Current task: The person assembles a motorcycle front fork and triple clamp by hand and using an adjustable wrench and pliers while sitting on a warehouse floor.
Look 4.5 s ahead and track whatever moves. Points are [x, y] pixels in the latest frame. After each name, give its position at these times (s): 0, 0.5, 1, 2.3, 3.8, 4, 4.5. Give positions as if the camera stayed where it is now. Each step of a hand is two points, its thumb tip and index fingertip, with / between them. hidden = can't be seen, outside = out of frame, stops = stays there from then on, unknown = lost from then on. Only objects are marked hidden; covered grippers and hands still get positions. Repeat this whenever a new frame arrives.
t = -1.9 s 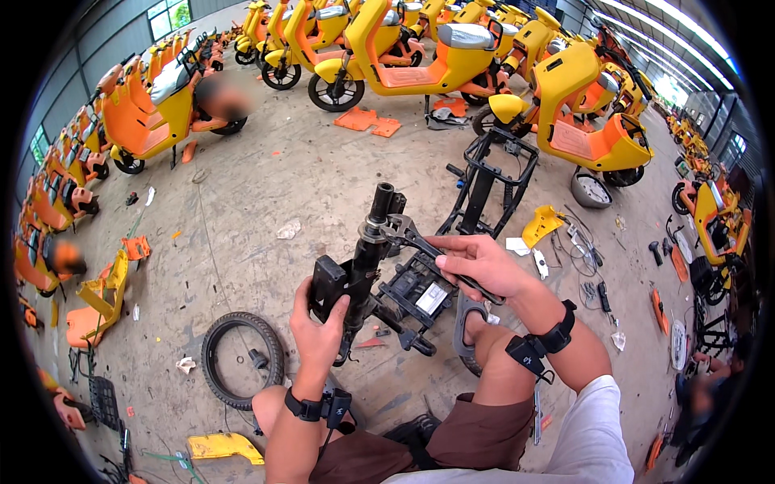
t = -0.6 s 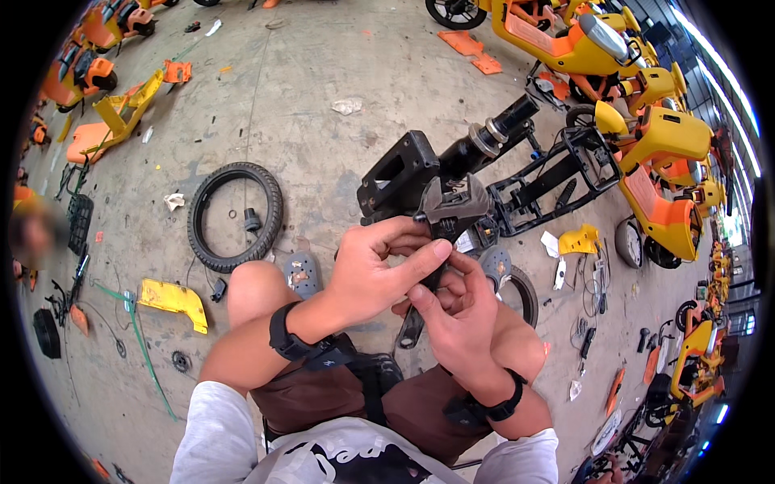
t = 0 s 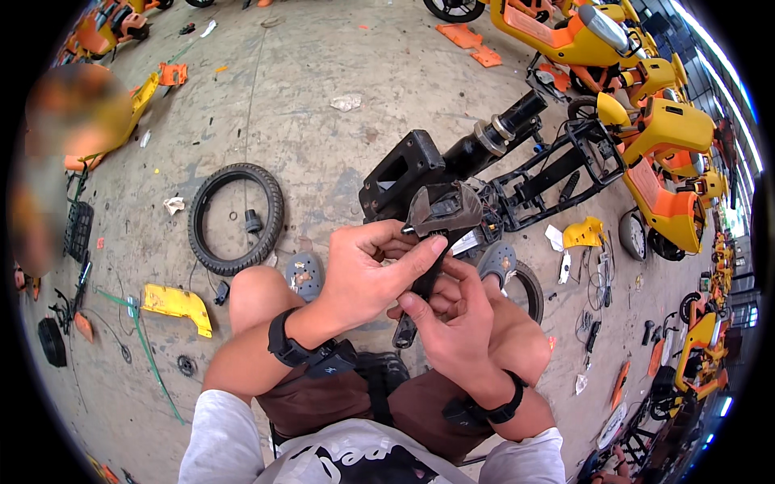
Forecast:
dark adjustable wrench: [431, 250] [488, 249] [529, 209] [537, 195] [503, 210] [543, 236] [564, 255]
silver steering stem nut: [500, 126] [500, 126] [500, 126] [491, 133] [518, 132] [518, 132] [497, 131]
left hand: [436, 242]/[429, 246] [451, 277]/[455, 268] [405, 191]/[381, 141] [405, 189]/[383, 145] [406, 191]/[382, 141] [447, 182]/[433, 131] [490, 136]/[468, 109]
right hand: [406, 298]/[430, 257] [500, 262]/[484, 244] [526, 218]/[516, 195] [537, 213]/[529, 184] [501, 190]/[485, 190] [547, 217]/[538, 211] [571, 240]/[560, 233]

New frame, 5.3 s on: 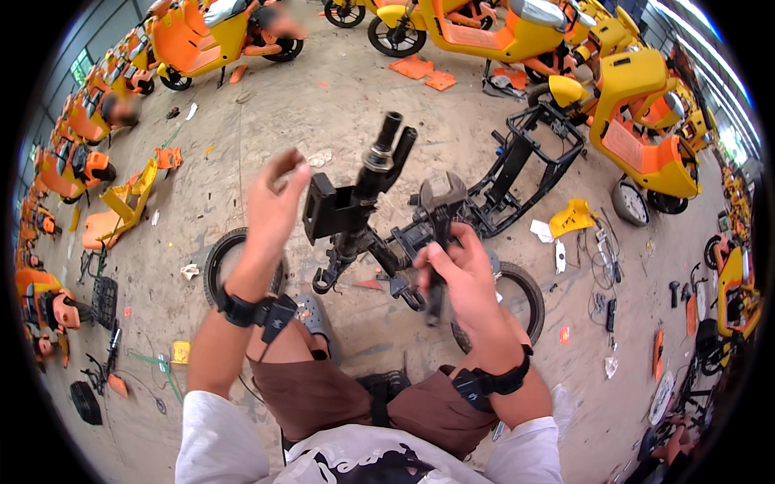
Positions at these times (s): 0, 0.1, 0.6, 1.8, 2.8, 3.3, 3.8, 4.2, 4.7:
dark adjustable wrench: [440, 240] [443, 235] [465, 213] [439, 204] [437, 197] [445, 193] [431, 196] [428, 198] [403, 217]
left hand: [308, 168]/[298, 153] [314, 184]/[311, 174] [339, 217]/[324, 196] [336, 217]/[321, 199] stops
right hand: [435, 243]/[436, 231] [445, 242]/[446, 229] [453, 195]/[454, 183] [419, 196]/[430, 164] [425, 192]/[431, 166] [422, 190]/[429, 160] [417, 192]/[427, 166] [411, 192]/[423, 169] [387, 188]/[393, 183]

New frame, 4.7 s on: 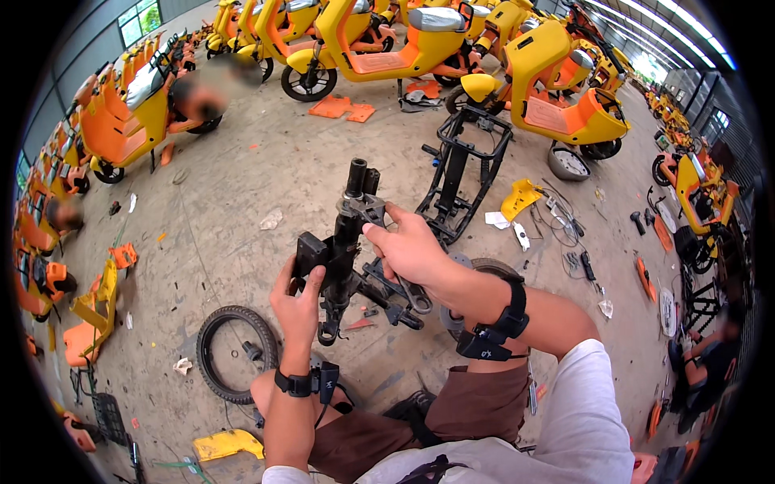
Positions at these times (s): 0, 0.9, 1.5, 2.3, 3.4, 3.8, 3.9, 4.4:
dark adjustable wrench: [390, 248] [415, 217] [406, 218] [409, 222] [406, 227] [405, 225] [408, 226] [402, 236]
right hand: [370, 226]/[370, 221] [401, 218]/[392, 186] [395, 220]/[390, 192] [392, 222]/[386, 196] [390, 226]/[389, 194] [388, 223]/[385, 192] [387, 221]/[385, 194] [388, 236]/[393, 199]

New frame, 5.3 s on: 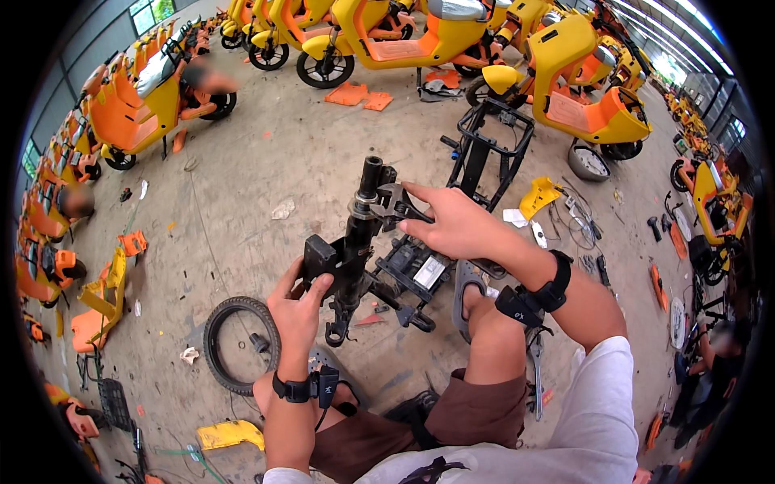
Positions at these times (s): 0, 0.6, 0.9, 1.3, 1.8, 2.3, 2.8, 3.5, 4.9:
dark adjustable wrench: [426, 224] [427, 223] [416, 227] [430, 233] [425, 226] [417, 246] [401, 282] [444, 312] [444, 317]
left hand: [328, 275]/[305, 257] [327, 274]/[305, 257] [327, 274]/[304, 257] [329, 275]/[307, 256] [328, 275]/[305, 257] [326, 274]/[304, 256] [321, 274]/[298, 257] [363, 207]/[337, 188] [329, 288]/[333, 292]
right hand: [407, 223]/[406, 182] [406, 224]/[404, 201] [396, 230]/[392, 205] [409, 231]/[413, 199] [406, 227]/[405, 197] [397, 235]/[399, 219] [383, 280]/[376, 243] [436, 298]/[417, 267] [435, 283]/[429, 318]

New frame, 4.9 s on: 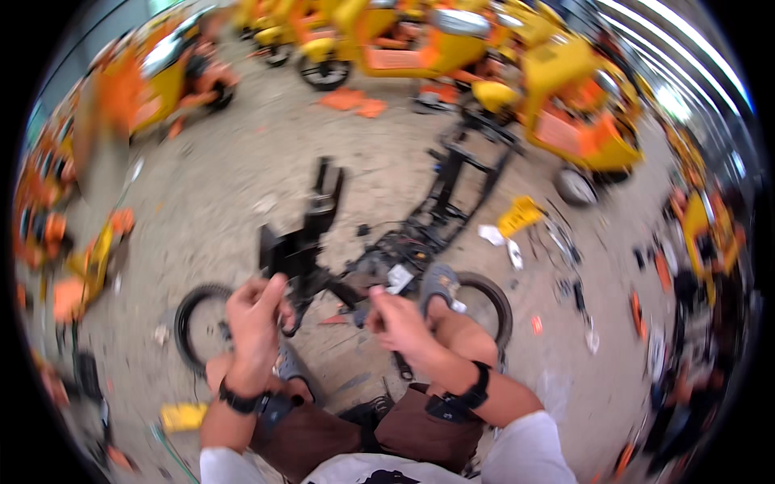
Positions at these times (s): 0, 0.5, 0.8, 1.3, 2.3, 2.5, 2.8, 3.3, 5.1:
dark adjustable wrench: [385, 321] [424, 242] [409, 224] [356, 227] [380, 217] [474, 254] [535, 361] [468, 441] [475, 460]
left hand: [272, 280]/[276, 285] [297, 268]/[259, 239] [295, 269]/[263, 243] [290, 271]/[265, 251] [284, 270]/[260, 250] [281, 269]/[256, 252] [270, 265]/[252, 248] [232, 295]/[228, 282] [319, 351]/[325, 352]
right hand: [377, 286]/[371, 321] [396, 264]/[396, 224] [358, 216]/[363, 209] [332, 208]/[328, 204] [344, 203]/[346, 194] [443, 219]/[430, 214] [521, 355]/[522, 365] [465, 443]/[470, 444] [471, 471]/[480, 469]

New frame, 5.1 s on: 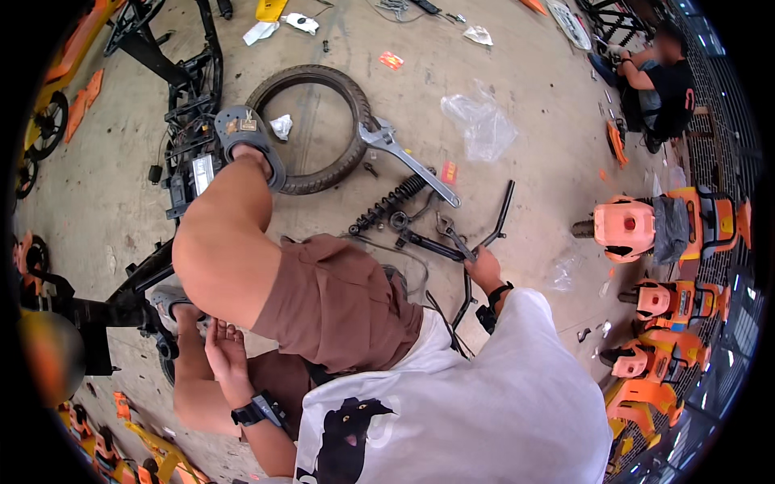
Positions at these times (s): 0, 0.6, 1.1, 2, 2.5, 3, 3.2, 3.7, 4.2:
dark adjustable wrench: [460, 244] [461, 244] [459, 241] [456, 236] [437, 220] [368, 170] [364, 153] hidden hidden
left hand: [208, 321]/[213, 314] [204, 324]/[206, 316] [191, 330]/[197, 323] [206, 330]/[208, 324] [211, 330]/[212, 322] [212, 333]/[215, 327] [211, 329]/[214, 324] [212, 317]/[216, 315] [198, 324]/[209, 320]
right hand: [466, 260]/[474, 250] [481, 239]/[483, 229] [404, 157]/[406, 150] [454, 241]/[460, 236] [436, 225]/[441, 222] [374, 173]/[379, 170] [363, 163]/[369, 161] [329, 155]/[331, 156] [339, 153]/[342, 151]

